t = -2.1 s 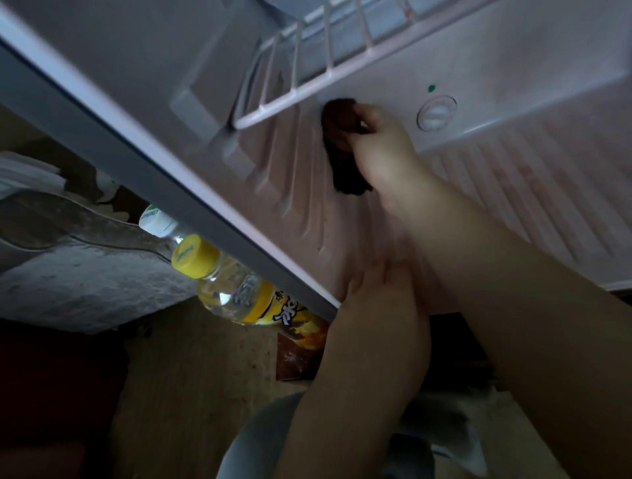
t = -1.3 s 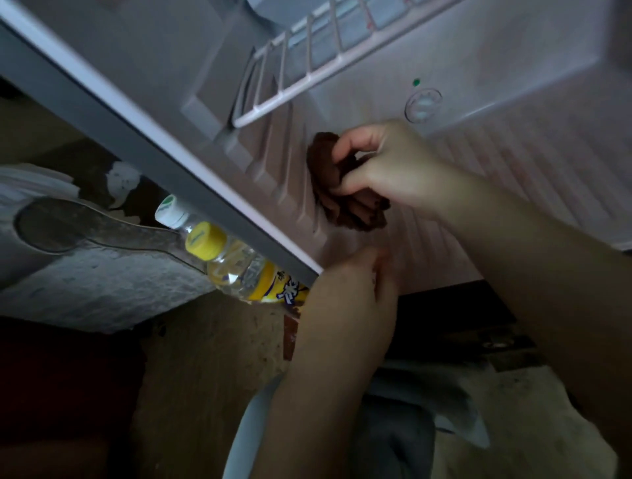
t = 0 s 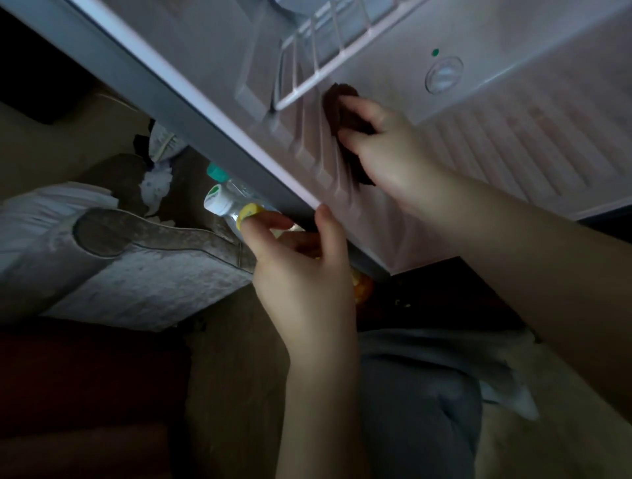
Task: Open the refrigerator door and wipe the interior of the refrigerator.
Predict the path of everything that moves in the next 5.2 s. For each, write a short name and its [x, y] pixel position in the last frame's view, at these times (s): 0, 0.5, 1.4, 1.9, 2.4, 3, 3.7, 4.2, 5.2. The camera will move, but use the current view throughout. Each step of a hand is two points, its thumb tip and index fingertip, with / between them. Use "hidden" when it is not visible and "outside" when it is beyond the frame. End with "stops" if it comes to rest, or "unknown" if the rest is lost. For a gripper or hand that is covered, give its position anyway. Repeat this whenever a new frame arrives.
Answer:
brown cleaning cloth: [346, 128] [360, 156] [346, 151] [384, 219] [382, 242] [306, 189] outside [301, 45] outside
left hand: [321, 207]/[290, 222] [326, 210]/[302, 225] [324, 214]/[304, 226] [337, 233]/[326, 235] [326, 252]/[332, 249] [167, 163]/[174, 168] [165, 130]/[97, 97] [160, 134]/[142, 138] outside
right hand: [338, 135]/[333, 97] [357, 147]/[350, 116] [358, 164]/[342, 123] [394, 239]/[376, 208] [394, 270]/[373, 232] [308, 197]/[278, 136] outside [338, 46]/[288, 66] outside/[376, 23]

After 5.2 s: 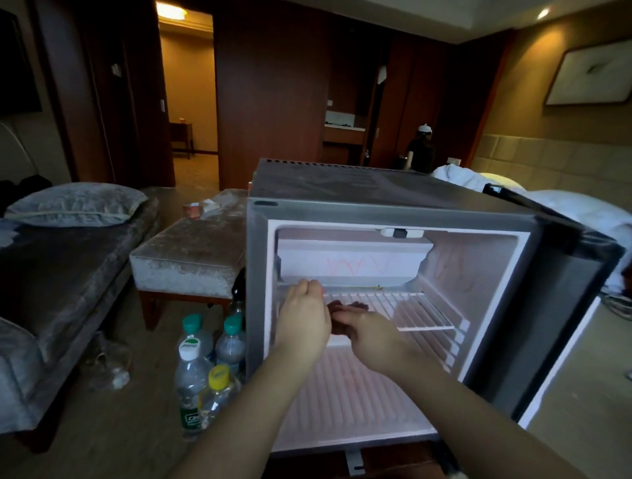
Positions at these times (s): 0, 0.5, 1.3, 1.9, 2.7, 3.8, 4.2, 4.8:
brown cleaning cloth: [343, 316] [335, 305] [344, 325] [354, 299] [365, 317] [384, 308] [386, 315] [397, 295]
left hand: [317, 298]/[319, 294] [304, 301]/[304, 295] [305, 302]/[306, 297] [302, 299]/[302, 294] [300, 300]/[302, 296] [312, 288]/[304, 295] stops
right hand: [343, 328]/[322, 323] [344, 321]/[320, 306] [371, 340]/[340, 328] [368, 313]/[346, 294] [384, 332]/[357, 317] [395, 310]/[376, 307] [401, 322]/[380, 315] [408, 294]/[401, 302]

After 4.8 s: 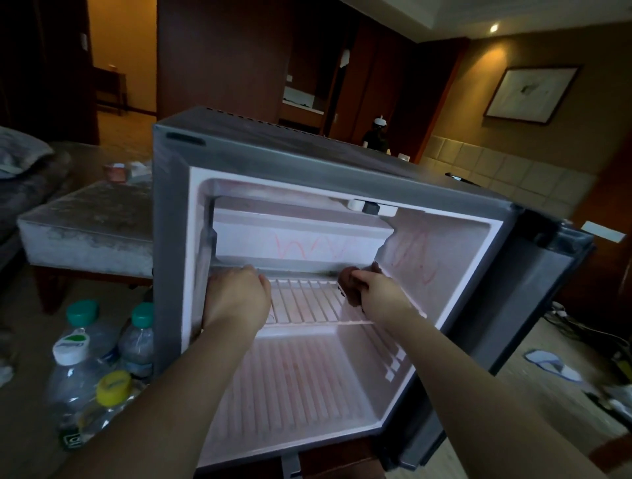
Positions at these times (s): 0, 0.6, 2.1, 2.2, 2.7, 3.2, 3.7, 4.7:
brown cleaning cloth: [352, 283] [352, 284] [357, 301] [328, 293] [364, 264] [295, 257] [273, 251] [247, 200]
left hand: [256, 269]/[243, 282] [257, 271]/[249, 281] [254, 273]/[247, 276] [251, 274]/[245, 276] [256, 271]/[245, 279] [249, 274]/[246, 278] [251, 276]/[248, 275] [242, 284]/[247, 283]
right hand: [364, 283]/[356, 292] [366, 287]/[348, 274] [365, 323]/[342, 317] [334, 313]/[314, 313] [384, 256]/[395, 249] [315, 249]/[317, 235] [292, 249]/[288, 235] [227, 202]/[232, 193]

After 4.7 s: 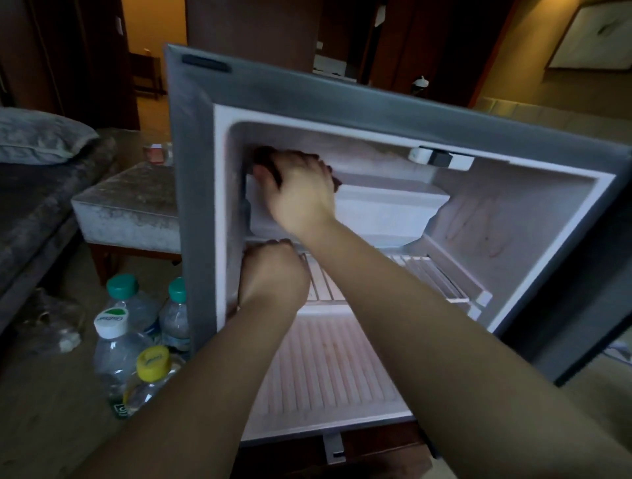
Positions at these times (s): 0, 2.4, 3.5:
brown cleaning cloth: [281, 165] [482, 202] [451, 236]
right hand: [260, 167]/[265, 158] [489, 223]/[489, 214] [466, 263]/[460, 259]

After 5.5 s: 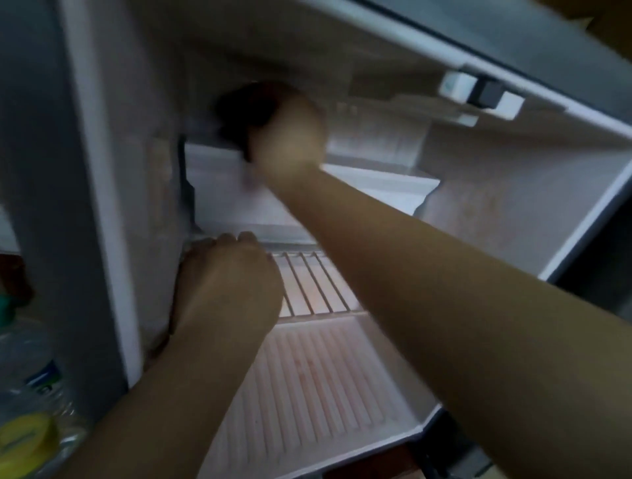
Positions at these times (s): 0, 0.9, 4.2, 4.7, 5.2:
brown cleaning cloth: [245, 117] [276, 124] [195, 240] [191, 237] [181, 194]
left hand: [241, 253]/[240, 287] [242, 256]/[251, 268] unknown
right hand: [267, 124]/[269, 119] [260, 123]/[259, 120] [190, 233]/[182, 195] [194, 226]/[168, 183] [170, 170]/[168, 139]

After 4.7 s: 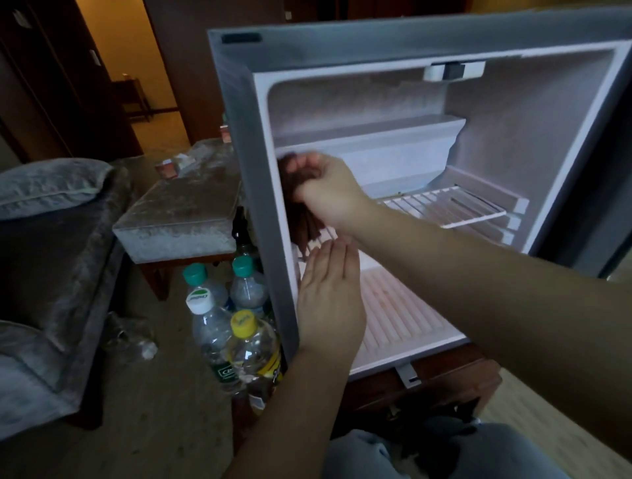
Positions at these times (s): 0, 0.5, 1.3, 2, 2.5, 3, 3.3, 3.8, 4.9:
brown cleaning cloth: [297, 202] [292, 178] [323, 146] [423, 115] [472, 145] [457, 165] [494, 182] [458, 163] [457, 316]
right hand: [296, 197]/[282, 174] [284, 167]/[281, 150] [316, 121]/[308, 135] [436, 102]/[435, 103] [484, 154]/[469, 134] [462, 180]/[454, 163] [506, 202]/[498, 173] [456, 184]/[455, 172] [477, 331]/[448, 307]

